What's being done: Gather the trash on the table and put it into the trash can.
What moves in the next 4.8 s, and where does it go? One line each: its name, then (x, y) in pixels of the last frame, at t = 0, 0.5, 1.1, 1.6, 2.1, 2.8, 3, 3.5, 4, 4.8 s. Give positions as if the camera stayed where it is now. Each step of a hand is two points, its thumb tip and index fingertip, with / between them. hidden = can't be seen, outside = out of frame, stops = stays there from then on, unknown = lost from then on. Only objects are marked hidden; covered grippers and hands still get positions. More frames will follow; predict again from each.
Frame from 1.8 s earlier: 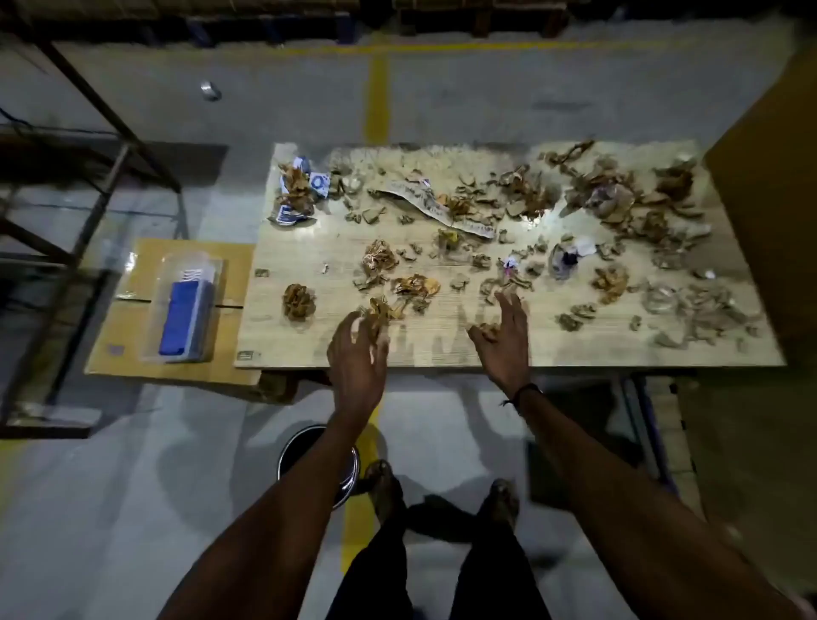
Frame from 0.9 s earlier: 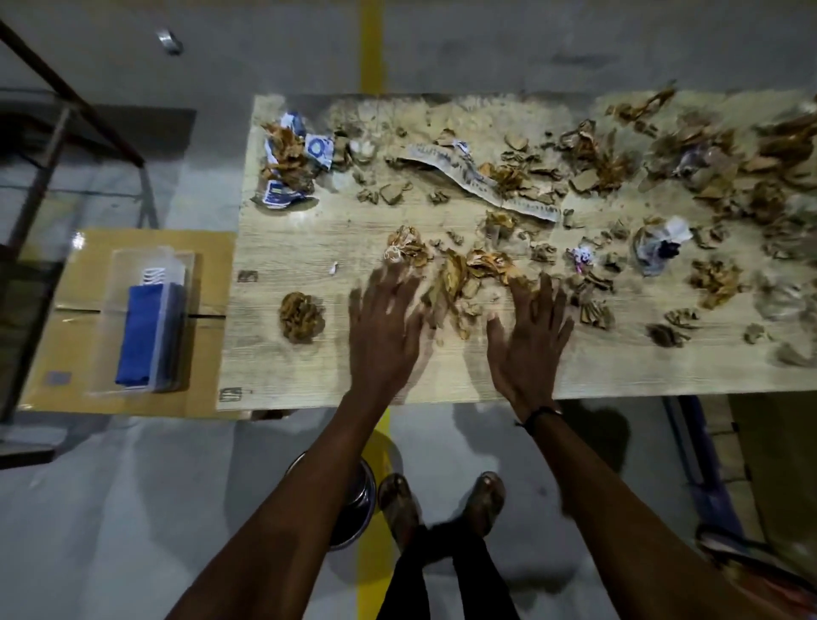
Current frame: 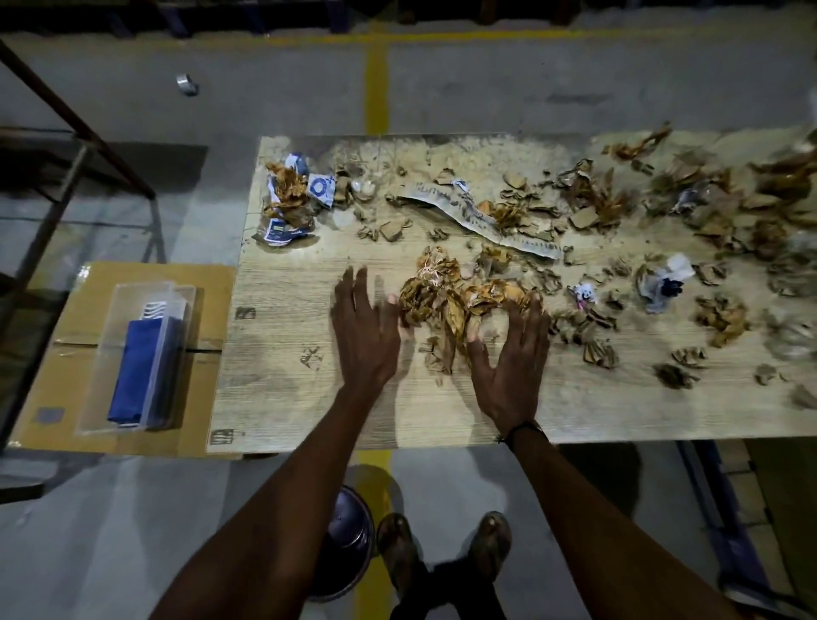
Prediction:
pile of crumpled brown paper and tape scraps: (457, 297) (470, 292) (468, 283) (468, 279) (507, 267) (567, 265) (554, 267) (553, 249) (549, 255) (547, 259)
bunch of brown scraps with blue and white wrapper: (294, 198) (294, 198) (375, 193) (435, 227) (435, 227) (446, 212) (441, 215) (481, 237) (489, 248) (488, 248)
left hand: (387, 296)/(363, 271) (368, 247)/(340, 218) (380, 210)/(368, 196) (383, 249)/(365, 221) (456, 280)/(440, 254) (488, 252)/(465, 218) (464, 224)/(446, 208) (444, 182)/(424, 161) (492, 170)/(488, 155) (402, 143)/(387, 131)
right hand: (477, 334)/(513, 299) (468, 335)/(507, 300) (465, 332)/(507, 296) (467, 329)/(507, 295) (479, 331)/(508, 297) (603, 330)/(637, 303) (586, 323)/(619, 310) (573, 303)/(616, 289) stops

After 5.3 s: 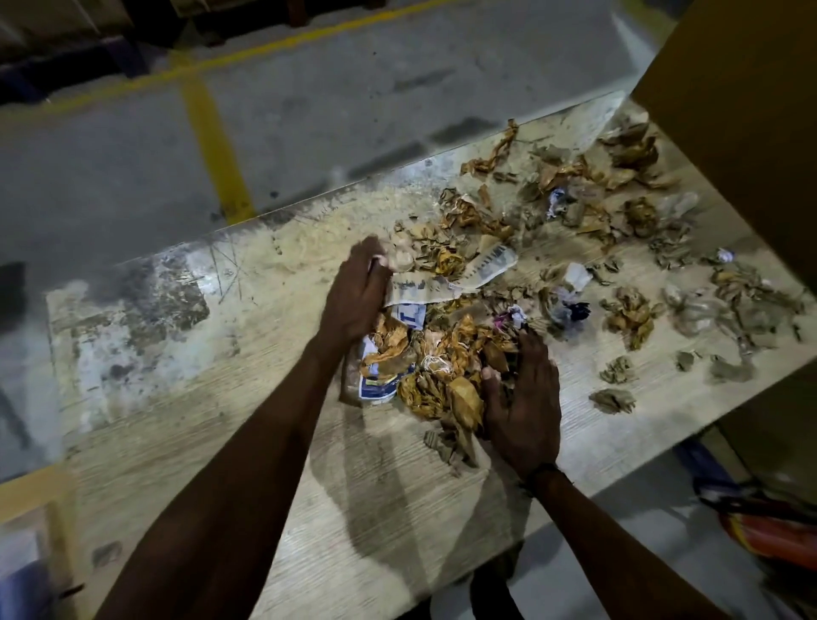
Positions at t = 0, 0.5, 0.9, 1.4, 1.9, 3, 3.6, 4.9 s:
pile of crumpled brown paper and tape scraps: (449, 339) (447, 344) (445, 342) (473, 325) (474, 302) (471, 298) (453, 293) (478, 318)
bunch of brown scraps with blue and white wrapper: (386, 345) (387, 336) (398, 332) (429, 321) stops
left hand: (383, 256)/(381, 240) (367, 302)/(350, 280) (401, 380)/(374, 346) (486, 375)/(457, 344) (560, 337)/(540, 305) (654, 318)/(657, 272) (615, 306)/(603, 277) (558, 174)/(559, 168)
right hand: (492, 367)/(525, 334) (492, 368)/(527, 333) (494, 370)/(527, 332) (585, 370)/(605, 331) (584, 325)/(599, 292) (769, 299)/(770, 280) (654, 306)/(678, 285) (591, 226)/(593, 207)

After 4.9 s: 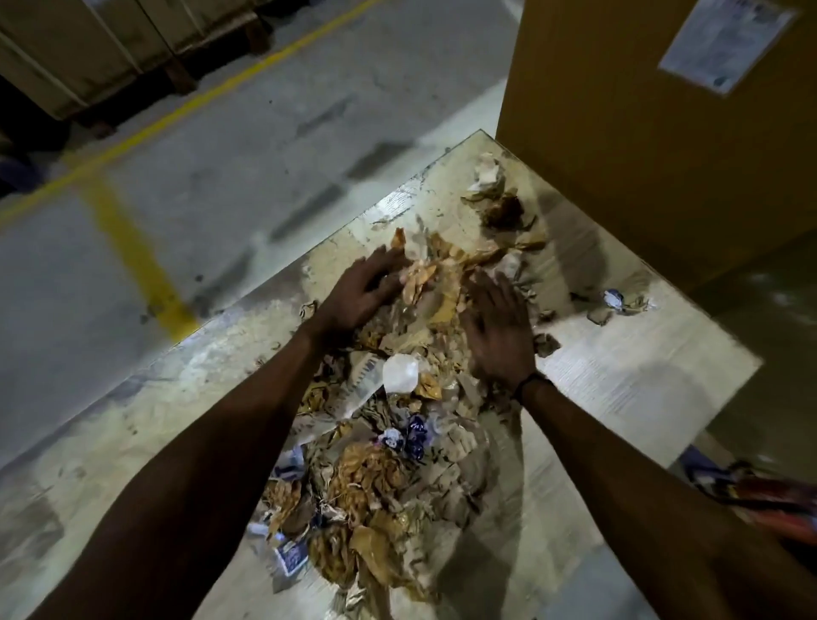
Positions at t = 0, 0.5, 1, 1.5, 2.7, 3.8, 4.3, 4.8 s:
pile of crumpled brown paper and tape scraps: (383, 422) (389, 432) (424, 421) (393, 422) (377, 427) (382, 437) (372, 435) (377, 440)
bunch of brown scraps with blue and white wrapper: (283, 511) (283, 511) hidden hidden (271, 492) (275, 479) (279, 485) (279, 485)
left hand: (407, 274)/(414, 258) (426, 259)/(413, 234) (538, 205)/(529, 192) (465, 318)/(471, 278) (211, 405)/(219, 384) (247, 523)/(226, 492) (293, 590)/(254, 567) (348, 583)/(309, 571)
right hand: (464, 311)/(466, 284) (527, 303)/(524, 276) (581, 279)/(606, 255) (551, 320)/(561, 279) (458, 299)/(452, 276) (486, 366)/(487, 330) (528, 399)/(526, 359) (502, 468)/(518, 411)

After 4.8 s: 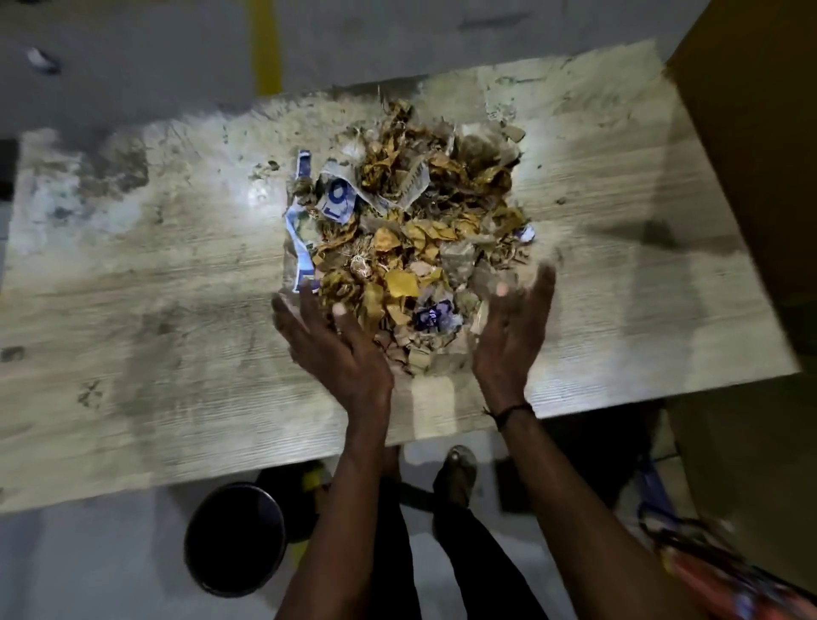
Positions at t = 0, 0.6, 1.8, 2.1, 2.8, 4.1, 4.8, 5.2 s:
pile of crumpled brown paper and tape scraps: (408, 243) (408, 238) (413, 250) (410, 254) (412, 264) (410, 245) (434, 198) (434, 198)
bunch of brown scraps and clear plastic: hidden hidden hidden hidden hidden hidden (403, 289) (396, 272)
bunch of brown scraps with blue and white wrapper: (319, 224) (319, 224) (338, 221) (328, 235) stops
left hand: (337, 305)/(312, 286) (331, 298)/(298, 278) (335, 183)/(325, 158) (286, 145)/(257, 132) (381, 107)/(394, 115) (343, 309)/(320, 273) (403, 291)/(395, 270) (401, 282)/(395, 265)
right hand: (506, 287)/(544, 269) (513, 279)/(549, 261) (476, 171)/(489, 146) (573, 139)/(595, 144) (461, 109)/(449, 116) (489, 294)/(496, 261) (418, 295)/(414, 270) (410, 285)/(406, 264)

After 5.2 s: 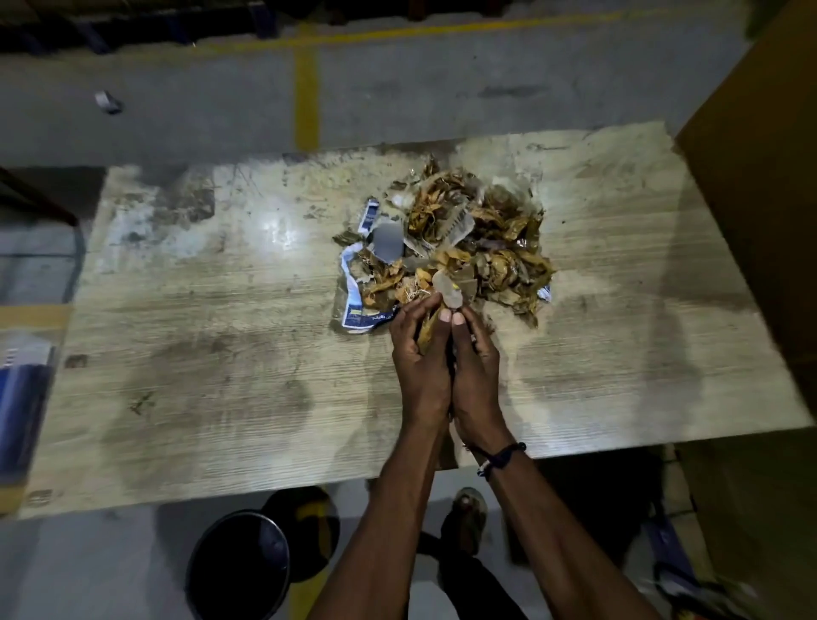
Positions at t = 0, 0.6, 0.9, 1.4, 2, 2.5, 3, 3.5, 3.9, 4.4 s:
bunch of brown scraps and clear plastic: (442, 307) (362, 239) (283, 212) outside outside outside (234, 561) (259, 561) stops
left hand: (443, 316)/(439, 301) (350, 242)/(344, 217) (245, 214)/(242, 192) outside outside outside (211, 584)/(210, 581) (205, 608)/(198, 602) outside outside
right hand: (452, 319)/(447, 300) (362, 247)/(362, 227) (260, 212)/(255, 189) outside outside outside (211, 579)/(210, 576) (205, 583)/(201, 581) outside outside

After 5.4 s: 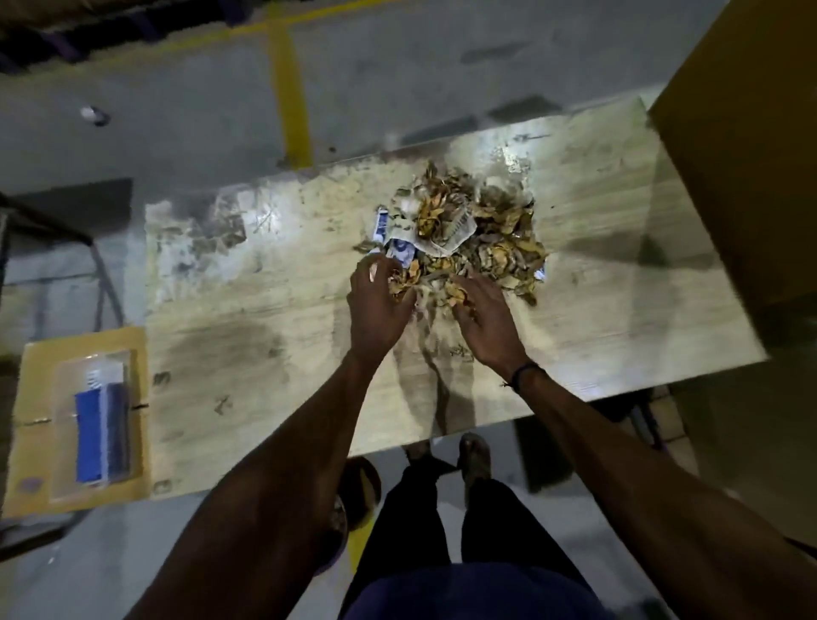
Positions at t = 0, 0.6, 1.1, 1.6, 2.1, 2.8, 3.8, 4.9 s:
bunch of brown scraps with blue and white wrapper: (401, 262) (415, 311) (422, 309) (443, 306) (441, 305) (373, 298) outside (304, 507)
left hand: (412, 289)/(393, 268) (419, 307)/(414, 281) (411, 283)/(399, 258) (438, 282)/(436, 264) (433, 274)/(430, 255) (345, 287)/(332, 260) outside (282, 528)/(279, 522)
right hand: (455, 302)/(452, 280) (441, 308)/(436, 287) (466, 291)/(471, 272) (450, 279)/(452, 265) (437, 272)/(435, 264) (357, 281)/(339, 263) outside (280, 527)/(280, 525)

